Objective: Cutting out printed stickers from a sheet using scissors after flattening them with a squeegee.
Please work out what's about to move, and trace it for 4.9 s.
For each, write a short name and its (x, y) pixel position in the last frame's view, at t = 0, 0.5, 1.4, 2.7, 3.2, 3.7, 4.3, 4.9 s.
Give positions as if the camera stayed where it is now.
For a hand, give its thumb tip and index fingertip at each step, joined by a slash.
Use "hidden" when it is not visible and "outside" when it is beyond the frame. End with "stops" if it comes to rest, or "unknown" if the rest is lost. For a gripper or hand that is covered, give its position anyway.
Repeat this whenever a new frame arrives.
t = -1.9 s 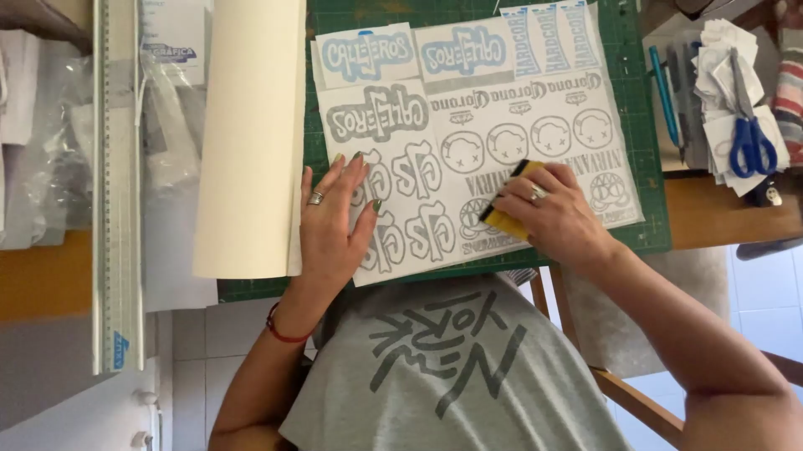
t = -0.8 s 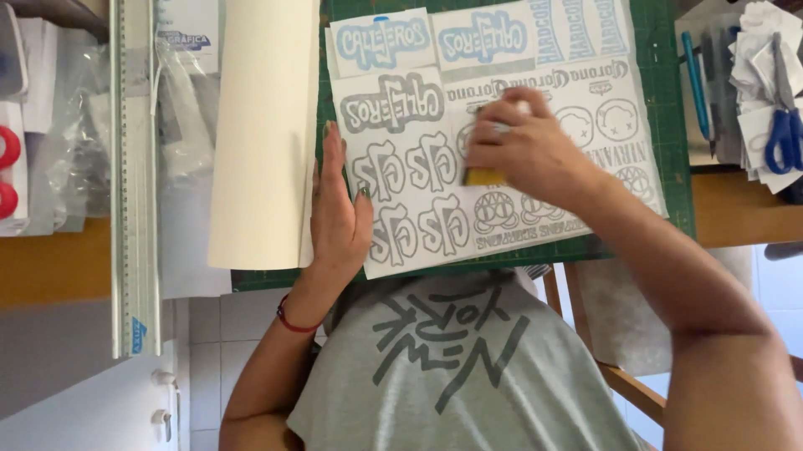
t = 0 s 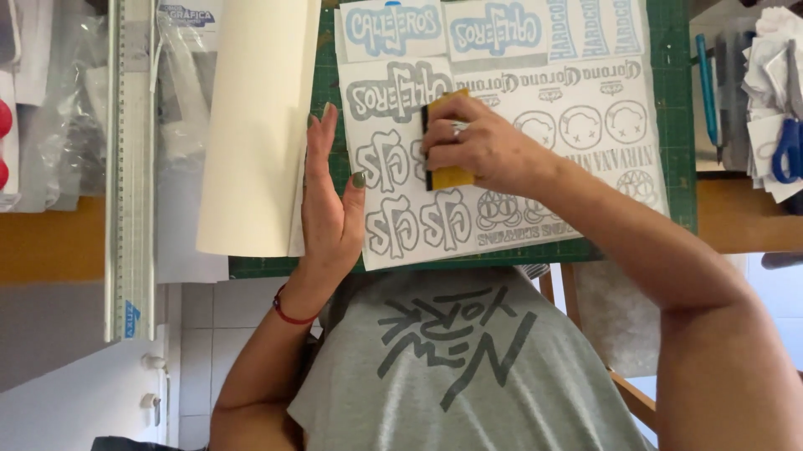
yellow squeegee: (448, 142) (373, 153) (548, 193) (538, 175) (372, 87) (401, 93) outside outside
printed sticker sheet: (499, 128) (508, 129) (502, 129) (502, 126) (508, 125) (514, 129) stops
left hand: (358, 172)/(317, 123) (360, 170)/(324, 120) (366, 175)/(332, 122) (368, 185)/(361, 135) (372, 182)/(360, 132) (375, 185)/(366, 136) (387, 187)/(369, 134) (384, 187)/(376, 141)
right hand: (429, 157)/(430, 167) (365, 159)/(345, 172) (535, 211)/(531, 211) (526, 193)/(511, 178) (380, 85)/(360, 76) (418, 81)/(391, 75) (710, 8)/outside outside

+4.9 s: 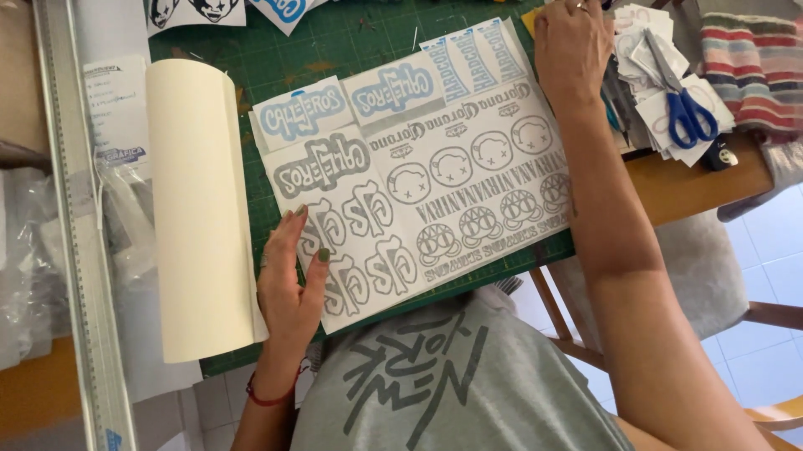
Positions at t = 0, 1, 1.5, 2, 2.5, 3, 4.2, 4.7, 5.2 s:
yellow squeegee: (536, 23) hidden hidden hidden (569, 49) stops
printed sticker sheet: (420, 169) (428, 148) (505, 100) (495, 98) (422, 102) (414, 104) stops
blue-handled scissors: (679, 96) (679, 96) (679, 96) (679, 96) (695, 106) (686, 95) (455, 277) (458, 266) (457, 259)
left hand: (320, 255)/(303, 216) (422, 200)/(401, 136) (350, 90)/(267, 59) (365, 102)/(363, 69) (321, 111)/(315, 83) (313, 116)/(306, 77) (303, 113)/(295, 85) (302, 114)/(289, 89) (301, 113)/(292, 83)
right hand: (545, 14)/(550, 21) (536, 31)/(538, 29) outside (706, 5)/(698, 15) (721, 122)/(731, 110) (692, 122)/(714, 120) (468, 314)/(455, 302) (464, 299)/(449, 286) (461, 290)/(450, 280)

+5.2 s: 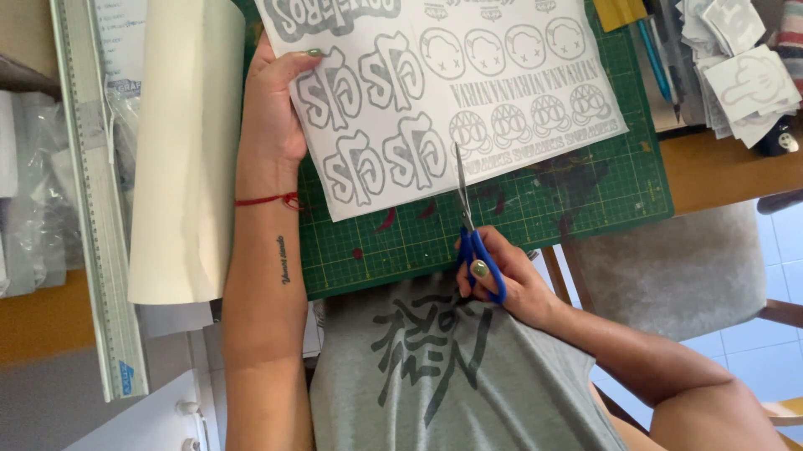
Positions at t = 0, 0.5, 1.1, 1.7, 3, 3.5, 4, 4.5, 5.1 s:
printed sticker sheet: (439, 53) (439, 54) (440, 55) (439, 52) (434, 73) (436, 74) (440, 78) (462, 113) (453, 123)
blue-handled scissors: (470, 232) (469, 230) (470, 231) (468, 232) (461, 226) (460, 213) (463, 219) (493, 235) (497, 234)
left hand: (316, 58)/(308, 22) (318, 58)/(309, 24) (320, 60)/(313, 30) (317, 60)/(310, 25) (317, 57)/(312, 40) (320, 71)/(314, 41) (308, 50)/outside (429, 246)/(450, 208) (419, 239)/(432, 211)
right hand: (472, 264)/(461, 253) (472, 263)/(459, 251) (471, 261)/(463, 255) (465, 261)/(464, 255) (459, 257)/(462, 253) (462, 244)/(455, 239) (460, 250)/(461, 247) (499, 261)/(495, 265) (506, 255)/(497, 265)

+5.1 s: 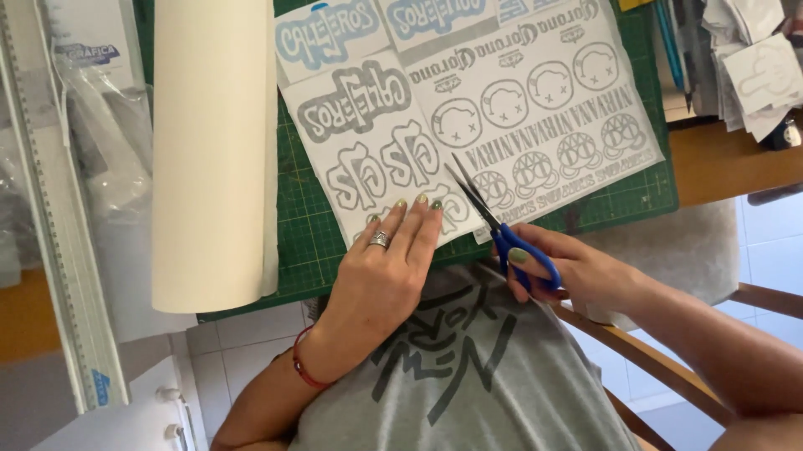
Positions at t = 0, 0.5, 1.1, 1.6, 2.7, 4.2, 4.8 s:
printed sticker sheet: (462, 113) (454, 121) (458, 120) (457, 114) (449, 115) (464, 127) (472, 132)
blue-handled scissors: (499, 231) (513, 251) (488, 225) (485, 222) (485, 224) (481, 209) (477, 195)
left hand: (421, 240)/(436, 211) (410, 244)/(425, 212) (428, 270)/(446, 236) (431, 272)/(450, 238) (428, 271)/(445, 239) (439, 288)/(460, 259) (444, 296)/(468, 270)
right hand: (512, 256)/(500, 264) (537, 279)/(496, 278) (489, 252)/(467, 242) (481, 247)/(462, 241) (486, 254)/(467, 244) (486, 235)/(466, 227) (478, 222)/(460, 211)

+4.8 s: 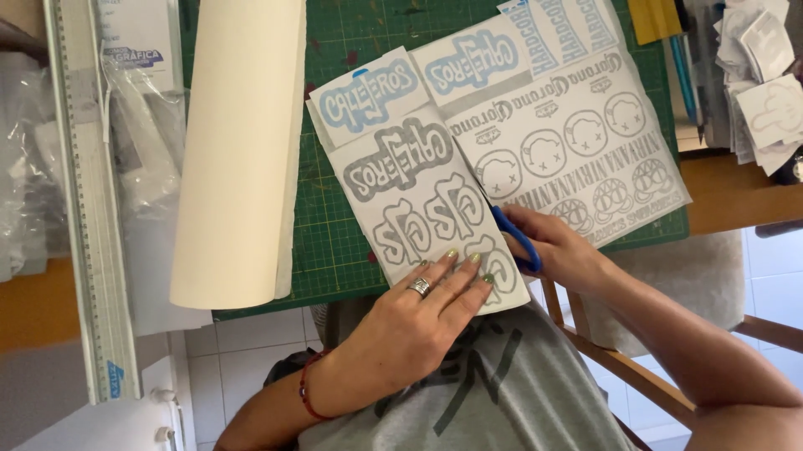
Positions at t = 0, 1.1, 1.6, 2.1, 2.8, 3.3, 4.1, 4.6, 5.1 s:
printed sticker sheet: (499, 150) (503, 150) (507, 151) (535, 150) (555, 137) (541, 124) (538, 117) (544, 120) (545, 112)
blue-handled scissors: (496, 210) (490, 190) (489, 182) (514, 176) (547, 172) (530, 168) (548, 171) (551, 164) (543, 150)
left hand: (463, 307)/(487, 282) (467, 316)/(486, 288) (468, 322)/(490, 294) (442, 194)/(429, 120) (363, 48)/(378, 46) outside/(398, 2) (374, 48)/(397, 42) (407, 86)/(416, 39) (409, 84)/(413, 39)
right hand: (496, 237)/(478, 225) (490, 218)/(472, 207) (489, 206)/(474, 200) (509, 208)/(493, 188) (536, 200)/(528, 196) (527, 208)/(505, 189) (542, 211)/(529, 203) (553, 200)/(547, 201) (536, 188)/(521, 162)

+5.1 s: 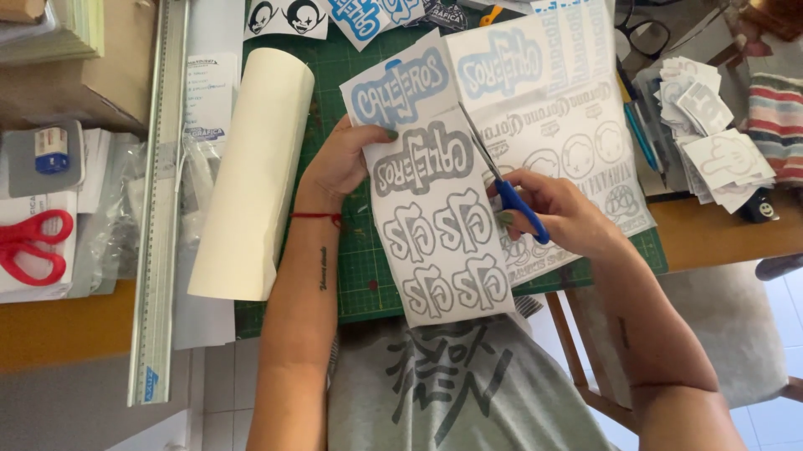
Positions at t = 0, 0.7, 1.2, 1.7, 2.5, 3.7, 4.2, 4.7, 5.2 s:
printed sticker sheet: (502, 157) (497, 158) (492, 160) (493, 162) (499, 169) (511, 174) (544, 177) (561, 186) (561, 186)
blue-handled scissors: (502, 184) (491, 183) (486, 177) (487, 177) (484, 162) (487, 150) (486, 137) (478, 100) (506, 88)
narrow strip of Callejeros stickers: hidden hidden hidden hidden hidden hidden hidden (425, 193) (440, 182)
left hand: (397, 140)/(399, 109) (400, 143)/(398, 108) (399, 144)/(399, 107) (392, 145)/(394, 108) (403, 145)/(406, 117) (410, 150)/(416, 122) (409, 152)/(415, 125) (404, 142)/(410, 117) (375, 81)/(392, 87)
right hand: (499, 214)/(487, 195) (486, 219)/(482, 196) (468, 207)/(466, 194) (469, 205)/(476, 200) (458, 189)/(470, 186) (461, 173)/(484, 183) (458, 161)/(476, 165) (436, 129)/(458, 122) (466, 121)/(478, 101)

